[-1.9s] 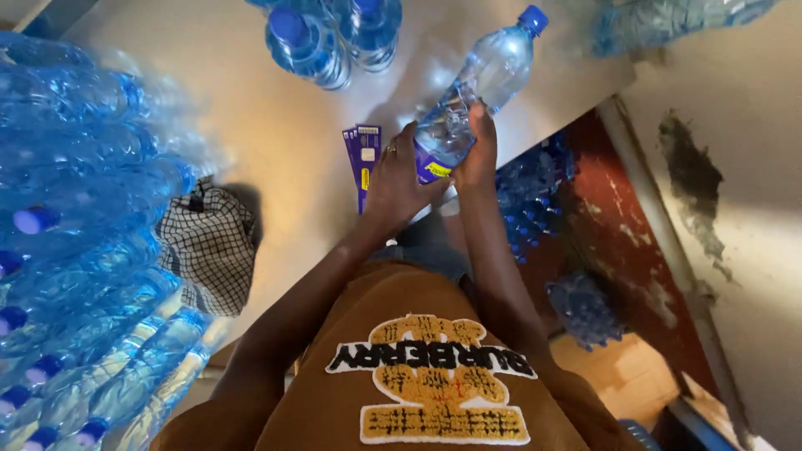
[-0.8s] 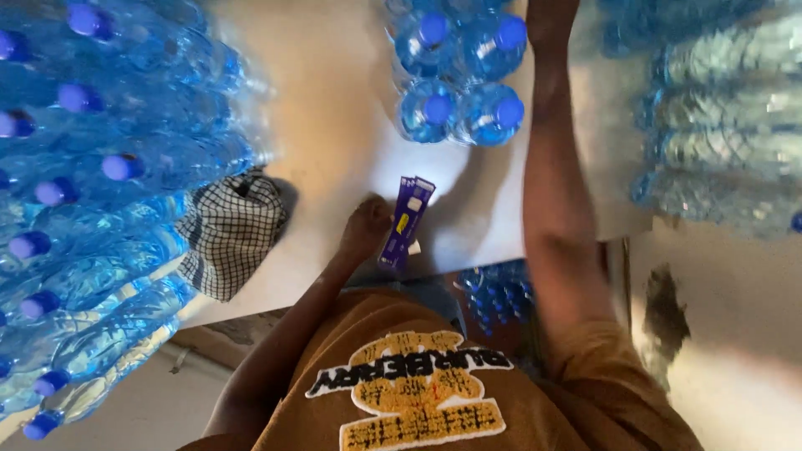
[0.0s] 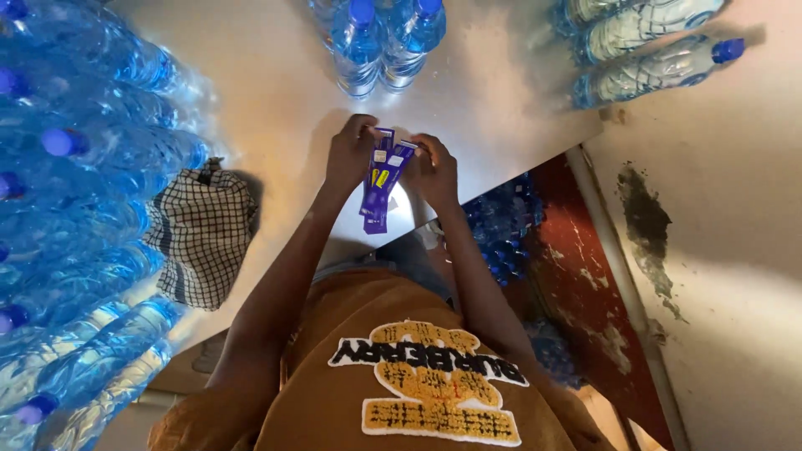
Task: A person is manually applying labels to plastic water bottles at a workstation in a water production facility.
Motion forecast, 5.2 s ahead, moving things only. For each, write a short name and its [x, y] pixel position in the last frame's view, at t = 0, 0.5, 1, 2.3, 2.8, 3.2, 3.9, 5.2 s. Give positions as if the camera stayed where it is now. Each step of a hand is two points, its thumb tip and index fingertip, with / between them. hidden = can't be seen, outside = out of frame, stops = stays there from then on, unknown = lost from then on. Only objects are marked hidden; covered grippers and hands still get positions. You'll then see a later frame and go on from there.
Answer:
clear blue-capped water bottle: hidden hidden hidden hidden hidden hidden [464, 119] [439, 128]
purple label strip: [388, 175] [431, 183] [473, 224] [500, 84] [528, 210] [539, 196] [460, 164] [428, 164]
stack of purple labels: [377, 184] [375, 162] stops
left hand: [376, 129]/[379, 120] [450, 163]/[448, 150] [478, 181]/[470, 181] [490, 144]/[496, 129] [562, 108]/[554, 57] unknown
right hand: [417, 147]/[410, 134] [452, 166]/[448, 163] [504, 210]/[508, 201] [468, 256]/[470, 256] [556, 240]/[558, 237] [573, 231]/[570, 230] [490, 168]/[490, 166] [463, 153]/[455, 152]

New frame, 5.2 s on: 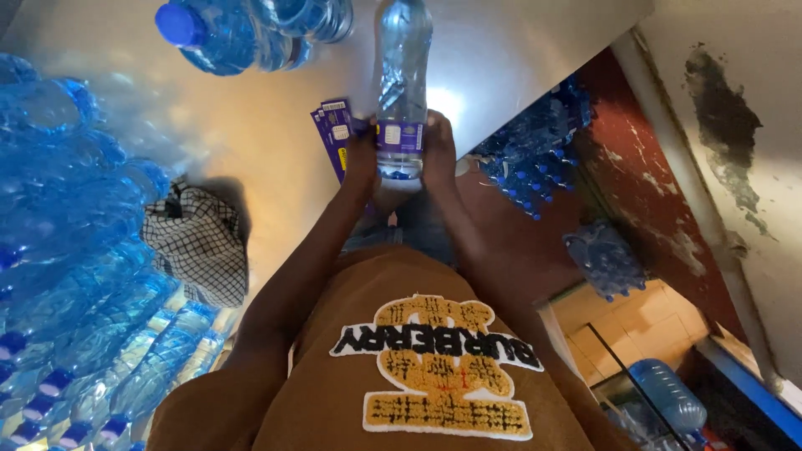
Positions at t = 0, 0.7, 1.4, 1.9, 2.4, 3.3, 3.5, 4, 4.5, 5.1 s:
clear blue-capped water bottle: [402, 85] [419, 81] outside outside hidden hidden hidden hidden hidden hidden
purple label strip: [399, 135] [400, 128] [396, 43] hidden hidden hidden hidden hidden hidden hidden
purple label strip: hidden hidden hidden hidden [352, 141] [394, 175] [406, 195] [446, 209] [627, 306] [462, 221]
stack of purple labels: [336, 140] [336, 140] [336, 140] [336, 140] [339, 157] [348, 141] stops
left hand: [378, 115]/[383, 126] [384, 111]/[372, 107] [350, 89]/[358, 61] [327, 151]/[329, 158] [364, 161]/[343, 135] [401, 150]/[398, 135] [420, 191]/[421, 170] [446, 186]/[441, 177] [464, 218]/[463, 198] [472, 200]/[479, 199]
right hand: [436, 115]/[429, 111] [441, 64]/[415, 61] outside outside [348, 112]/[360, 100] [427, 156]/[424, 142] [418, 174]/[414, 168] [461, 207]/[473, 180] [677, 315]/[695, 312] [519, 223]/[515, 210]

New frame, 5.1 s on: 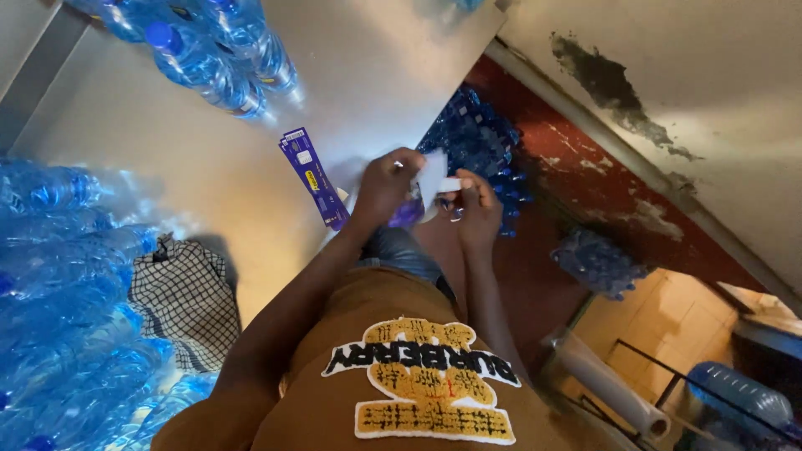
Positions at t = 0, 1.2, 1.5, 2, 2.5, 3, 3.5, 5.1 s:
clear blue-capped water bottle: hidden hidden [407, 62] [387, 83] [382, 91] [371, 96] [361, 104] hidden
purple label strip: [420, 192] [461, 171] [452, 147] [384, 141] [383, 141] [371, 143] [363, 144] hidden
left hand: [417, 158]/[422, 158] outside [426, 58]/[399, 42] [406, 158]/[384, 140] [375, 136]/[363, 136] [355, 130]/[359, 137] [341, 130]/[342, 133] [315, 165]/[292, 165]
right hand: [470, 184]/[463, 175] [503, 165]/[492, 164] [489, 132]/[490, 125] [426, 129]/[431, 130] [418, 128]/[423, 131] [399, 132]/[396, 127] [381, 140]/[360, 118] unknown

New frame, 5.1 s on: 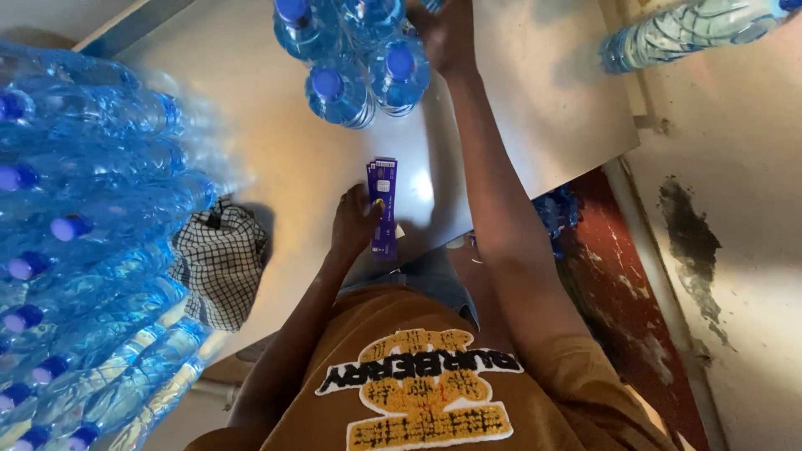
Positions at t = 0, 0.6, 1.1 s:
purple label strip: hidden [383, 203] [429, 210]
left hand: [386, 200]/[364, 182] [378, 197]/[358, 170] [442, 178]/[434, 167]

